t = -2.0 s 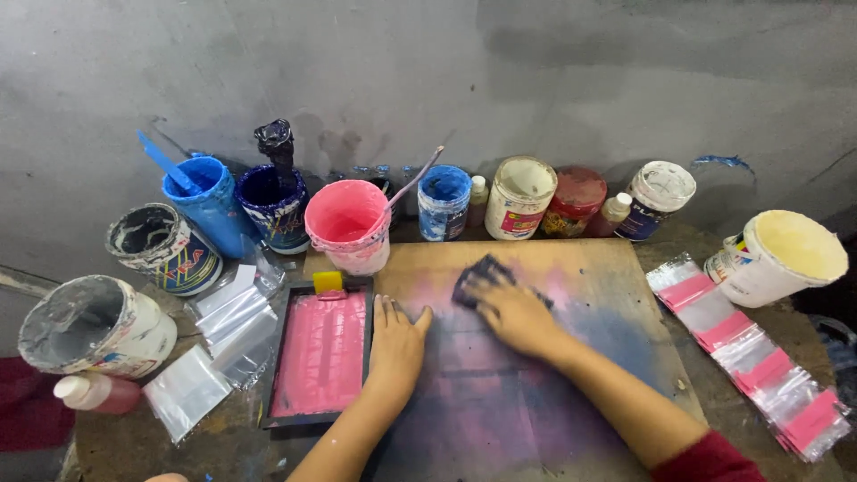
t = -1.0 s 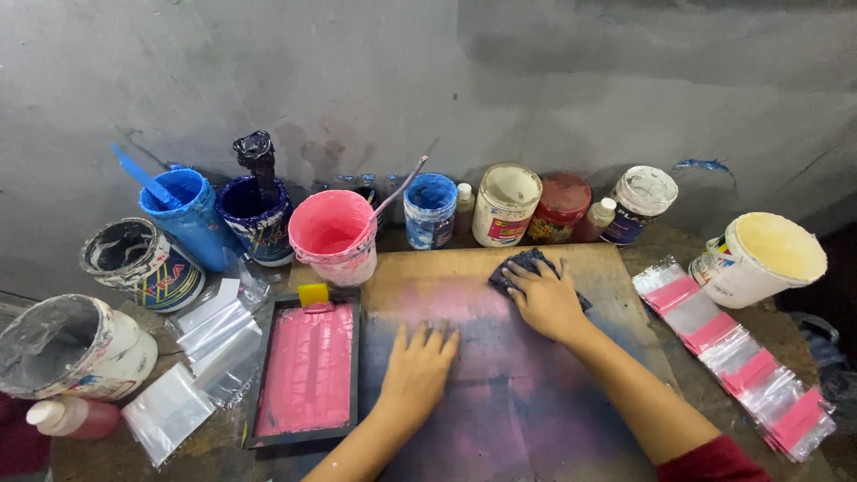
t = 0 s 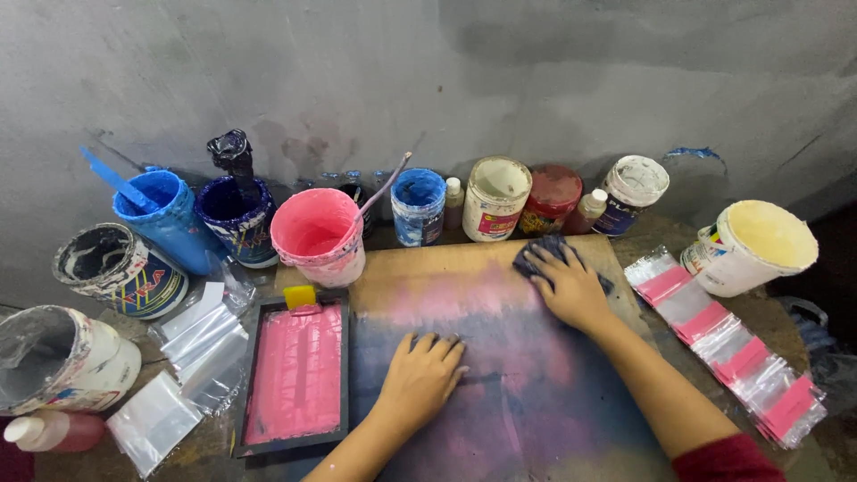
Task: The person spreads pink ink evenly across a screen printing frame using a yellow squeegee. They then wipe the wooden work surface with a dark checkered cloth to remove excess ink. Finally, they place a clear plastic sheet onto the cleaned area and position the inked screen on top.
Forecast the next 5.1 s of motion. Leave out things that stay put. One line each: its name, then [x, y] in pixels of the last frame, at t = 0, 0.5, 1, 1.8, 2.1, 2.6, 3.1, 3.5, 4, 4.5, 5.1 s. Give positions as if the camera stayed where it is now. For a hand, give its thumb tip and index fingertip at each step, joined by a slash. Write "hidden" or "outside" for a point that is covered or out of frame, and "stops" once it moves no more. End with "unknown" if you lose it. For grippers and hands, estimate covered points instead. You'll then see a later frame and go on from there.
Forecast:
dark checkered cloth: [553, 262] [586, 364] [544, 308] [455, 370] [573, 267] [500, 355] [502, 370] [451, 396] outside outside [183, 470]
left hand: [464, 370]/[460, 343] [461, 365]/[459, 343] [450, 361]/[450, 346] [409, 336]/[406, 337] [431, 357]/[424, 341] [433, 360]/[451, 325] [495, 403]/[496, 357] [449, 451]/[442, 393] outside outside outside
right hand: [534, 276]/[527, 252] [574, 402]/[551, 368] [531, 339]/[512, 311] [446, 418]/[415, 397] [559, 292]/[549, 266] [489, 406]/[466, 373] [530, 402]/[514, 362] [483, 446]/[458, 394] outside outside [231, 346]/[207, 352]

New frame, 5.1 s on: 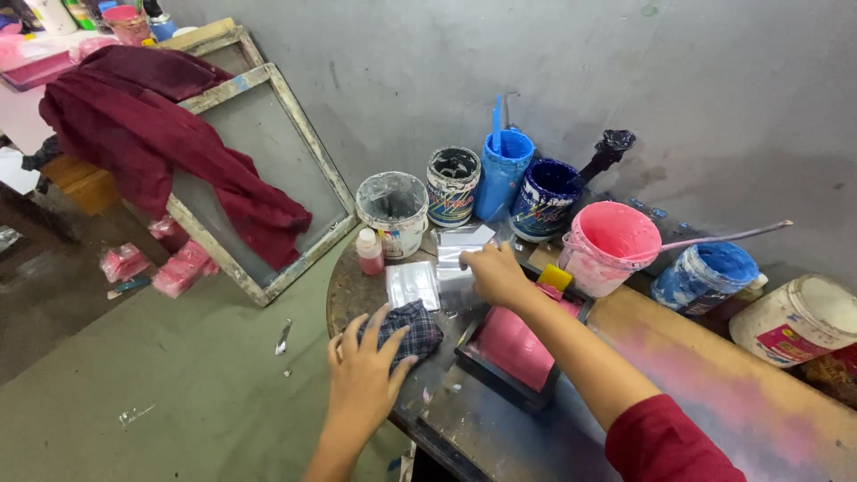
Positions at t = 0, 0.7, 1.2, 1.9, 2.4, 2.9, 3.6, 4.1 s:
clear plastic sheet: hidden [460, 260] [460, 259] [485, 249] [457, 265] [487, 236] [741, 351] [674, 446]
left hand: [413, 358]/[405, 330] [456, 261]/[453, 260] [467, 266]/[460, 256] [453, 260]/[453, 254] [478, 270]/[464, 247] [439, 269]/[438, 257] [447, 291]/[460, 266] [508, 287]/[536, 264]
right hand: [483, 278]/[464, 271] [471, 262]/[465, 252] [465, 251]/[468, 250] [521, 235]/[523, 219] [456, 258]/[453, 247] [554, 192]/[548, 193] outside [821, 478]/[822, 460]

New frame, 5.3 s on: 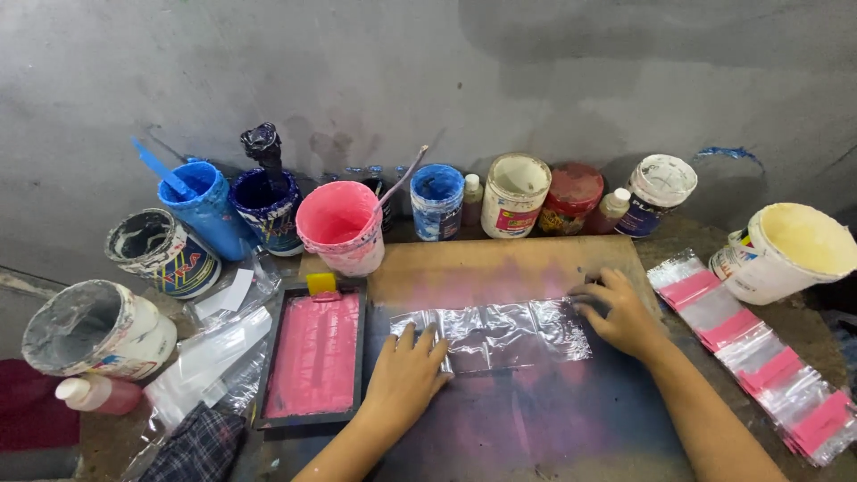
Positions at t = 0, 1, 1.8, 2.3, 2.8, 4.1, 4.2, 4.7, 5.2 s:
clear plastic sheet: [491, 336] [487, 338] [487, 337] [484, 338] [486, 338] [469, 339] stops
left hand: [448, 377]/[440, 342] [442, 370]/[427, 344] [407, 359]/[423, 320] [411, 357]/[417, 320] [417, 360]/[419, 321] [373, 336]/[376, 301] [316, 331]/[329, 301] [249, 359]/[259, 337] [256, 351]/[268, 332]
right hand: [576, 306]/[571, 294] [581, 301]/[575, 294] [569, 325]/[560, 310] [570, 318]/[564, 308] [569, 342]/[557, 311] [563, 294]/[556, 282] [531, 310]/[520, 296] [381, 344]/[366, 310] [365, 338]/[355, 306]

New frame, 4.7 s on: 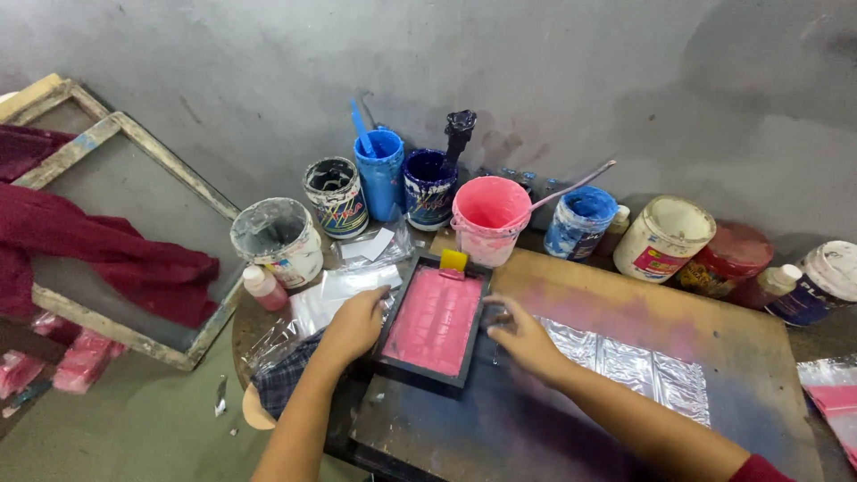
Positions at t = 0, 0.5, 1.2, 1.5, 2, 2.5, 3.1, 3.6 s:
black screen printing frame with pink ink: [434, 321] [436, 322] [615, 365] [688, 387] [709, 394] [702, 392] stops
left hand: [380, 302]/[388, 288] [392, 297]/[401, 286] [540, 343]/[570, 329] [610, 363]/[641, 349] [611, 376]/[660, 368] [602, 375]/[655, 365] stops
right hand: [491, 333]/[484, 298] [477, 322]/[474, 292] [662, 354]/[662, 328] [744, 373]/[738, 354] [778, 373]/[768, 356] [770, 371]/[758, 356] [763, 371]/[747, 358] [762, 370]/[748, 358]

